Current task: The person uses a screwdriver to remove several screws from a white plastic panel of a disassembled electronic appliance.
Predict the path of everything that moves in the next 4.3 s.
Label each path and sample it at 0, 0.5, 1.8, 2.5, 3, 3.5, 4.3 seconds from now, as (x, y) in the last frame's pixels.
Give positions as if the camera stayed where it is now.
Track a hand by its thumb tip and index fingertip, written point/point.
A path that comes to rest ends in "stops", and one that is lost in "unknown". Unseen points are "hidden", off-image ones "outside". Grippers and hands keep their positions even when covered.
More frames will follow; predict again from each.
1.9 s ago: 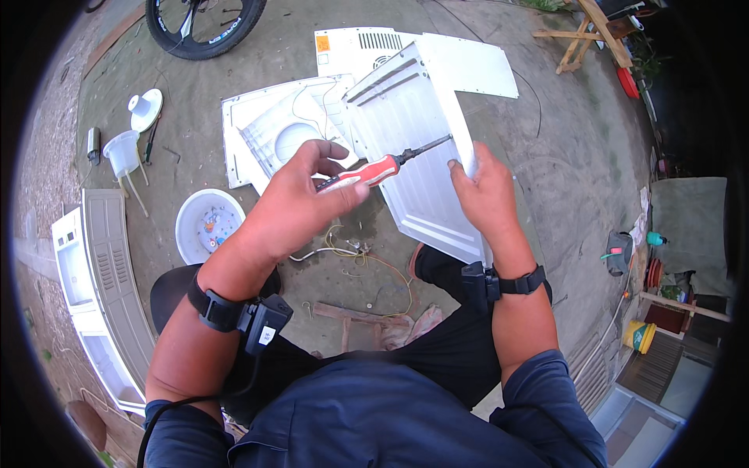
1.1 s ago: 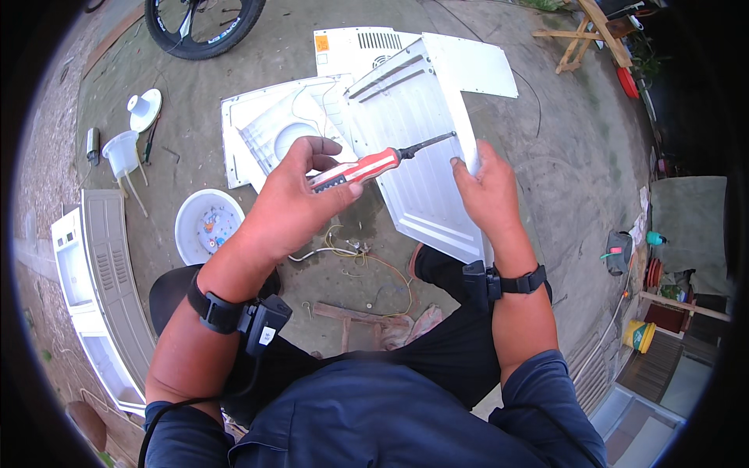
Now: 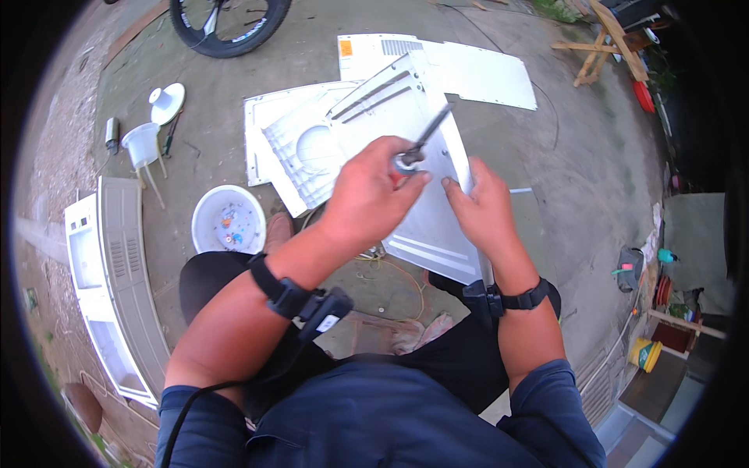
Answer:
red and white flag-pattern screwdriver: (408, 159) (420, 152) (227, 116) (252, 123) (377, 143) (429, 159) (423, 157)
white door panel with pink rose front: (424, 175) (391, 179) (381, 137) (418, 152) (456, 150) (451, 166) (446, 166)
left hand: (421, 178)/(410, 162) (427, 169)/(414, 159) (251, 108)/(255, 105) (278, 118)/(275, 117) (355, 187)/(352, 142) (386, 203)/(412, 156) (385, 197)/(405, 154)
right hand: (449, 181)/(455, 167) (429, 192)/(437, 175) (488, 168)/(480, 140) (499, 146)/(498, 129) (512, 137)/(510, 130) (489, 143)/(492, 140) (483, 146)/(489, 143)

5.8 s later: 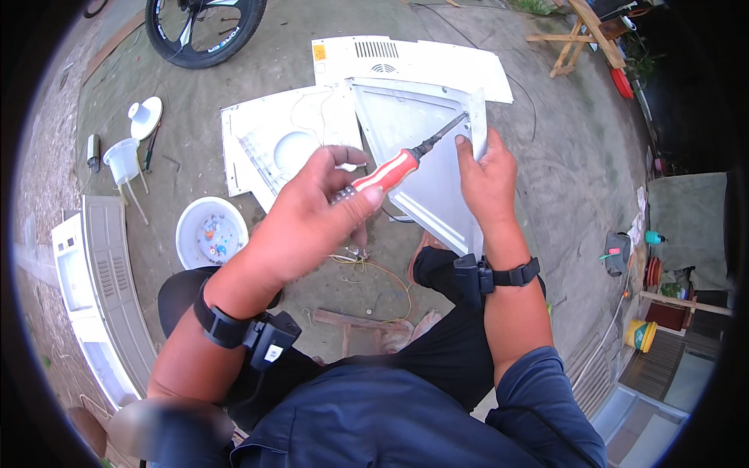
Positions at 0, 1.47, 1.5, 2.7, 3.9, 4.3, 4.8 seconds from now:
red and white flag-pattern screwdriver: (400, 167) (396, 167) (396, 166) (335, 153) (326, 158) (188, 188) (245, 196)
white door panel with pink rose front: (426, 161) (426, 160) (426, 160) (381, 169) (379, 173) (391, 165) (337, 180)
left hand: (378, 210)/(360, 166) (369, 186)/(366, 176) (367, 181)/(365, 172) (379, 153)/(358, 140) (350, 152)/(342, 145) (189, 202)/(183, 191) (245, 151)/(275, 161)
right hand: (459, 138)/(466, 133) (461, 136)/(467, 132) (461, 136)/(468, 132) (397, 177)/(401, 156) (400, 170)/(405, 150) (440, 140)/(445, 131) (389, 215)/(371, 196)

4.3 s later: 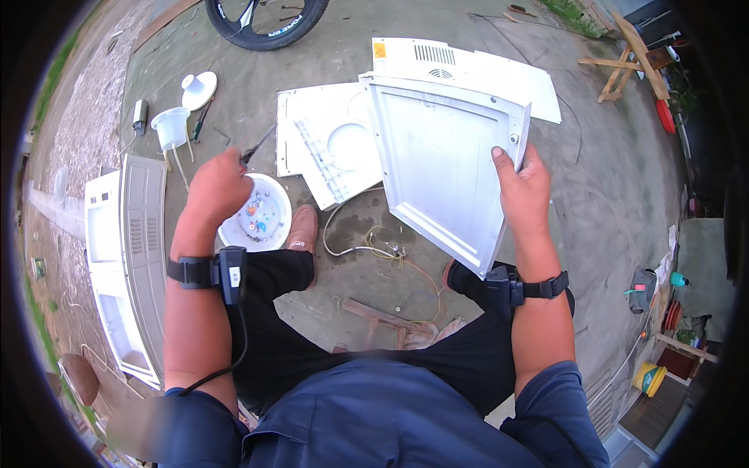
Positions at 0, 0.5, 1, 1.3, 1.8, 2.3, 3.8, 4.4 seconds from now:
red and white flag-pattern screwdriver: (245, 159) (307, 172) (302, 166) (302, 163) (334, 151) (391, 172) (416, 94) (465, 210)
white door panel with pink rose front: (447, 166) (400, 170) (408, 156) (407, 155) (395, 151) (416, 156) (448, 173) (459, 166)
left hand: (243, 172)/(238, 161) (314, 130)/(340, 144) (320, 143)/(339, 136) (321, 145)/(339, 134) (362, 140)/(365, 136) (423, 177)/(407, 166) (402, 93)/(380, 79) (442, 221)/(436, 198)
right hand: (496, 148)/(500, 141) (444, 211)/(432, 189) (419, 234)/(402, 214) (415, 230)/(398, 208) (402, 245)/(402, 182) (412, 222)/(426, 175) (508, 198)/(500, 170) (507, 182)/(497, 163)

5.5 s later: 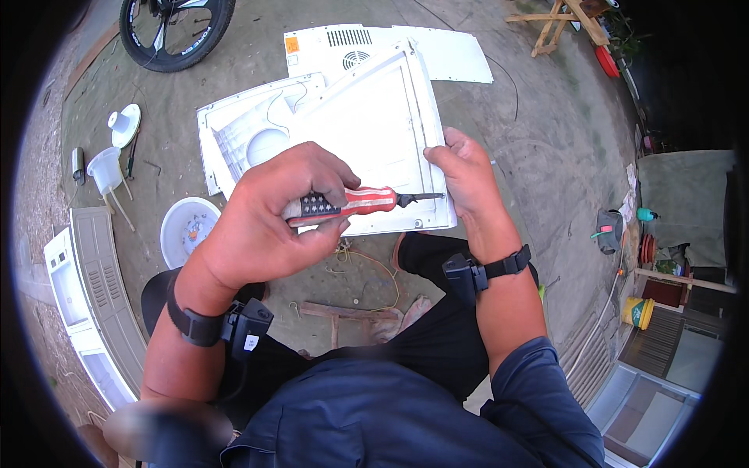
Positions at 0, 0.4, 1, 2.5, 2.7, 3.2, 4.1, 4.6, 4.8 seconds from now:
red and white flag-pattern screwdriver: (367, 201) (368, 190) (368, 184) (362, 186) (361, 187) (359, 197) (421, 200) (417, 195) (418, 195)
white door panel with pink rose front: (377, 143) (380, 144) (381, 141) (385, 142) (387, 143) (383, 142) (373, 148) (360, 153) (356, 153)
left hand: (340, 225)/(335, 203) (333, 215)/(332, 182) (337, 203)/(329, 155) (330, 185)/(311, 146) (332, 188)/(312, 151) (336, 202)/(319, 167) (431, 213)/(429, 197) (421, 209)/(420, 190) (421, 207)/(416, 191)

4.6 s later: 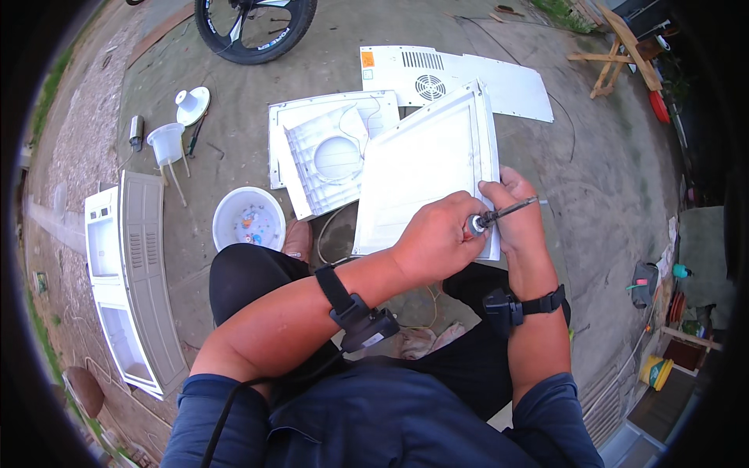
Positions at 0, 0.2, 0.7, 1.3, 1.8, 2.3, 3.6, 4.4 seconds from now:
red and white flag-pattern screwdriver: (479, 222) (479, 222) (441, 192) (229, 155) (239, 147) (244, 152) (411, 166) (417, 168)
white door panel with pink rose front: (431, 175) (427, 175) (434, 174) (421, 171) (387, 151) (379, 170) (451, 185) (445, 188)
left hand: (481, 236)/(482, 219) (481, 234)/(478, 219) (437, 208)/(425, 195) (238, 165)/(238, 160) (256, 138)/(262, 135) (261, 138)/(267, 141) (383, 200)/(395, 164) (387, 203)/(399, 171)
right hand: (483, 182)/(477, 172) (482, 181)/(475, 173) (482, 185)/(475, 170) (482, 185)/(475, 165) (502, 198)/(489, 156) (489, 190)/(476, 154) (491, 171)/(493, 161) (476, 179)/(481, 166)

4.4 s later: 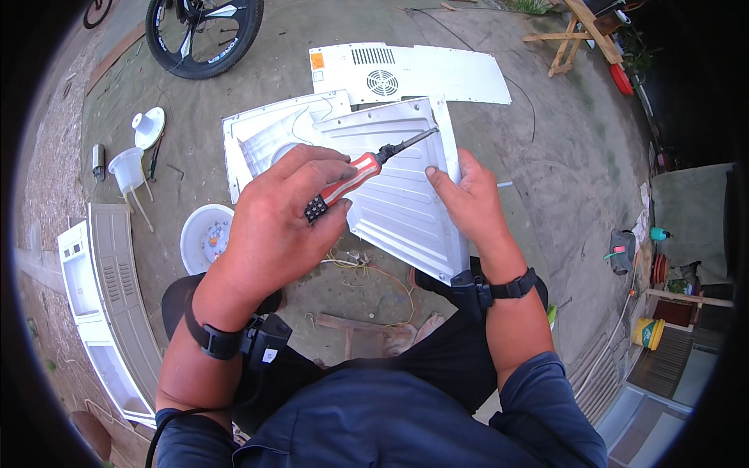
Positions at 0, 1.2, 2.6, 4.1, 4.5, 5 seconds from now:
red and white flag-pattern screwdriver: (364, 168) (364, 153) (355, 152) (321, 158) (381, 162) (372, 161)
white door panel with pink rose front: (400, 184) (406, 189) (407, 188) (397, 189) (369, 221) (369, 223)
left hand: (338, 208)/(346, 174) (335, 181)/(310, 145) (319, 158)/(301, 142) (343, 188)/(334, 173) (390, 175)/(379, 154) (380, 174)/(365, 160)
right hand: (431, 170)/(436, 157) (433, 172)/(439, 162) (430, 172)/(436, 164) (419, 178)/(426, 168) (390, 202)/(397, 181) (389, 206)/(396, 187)

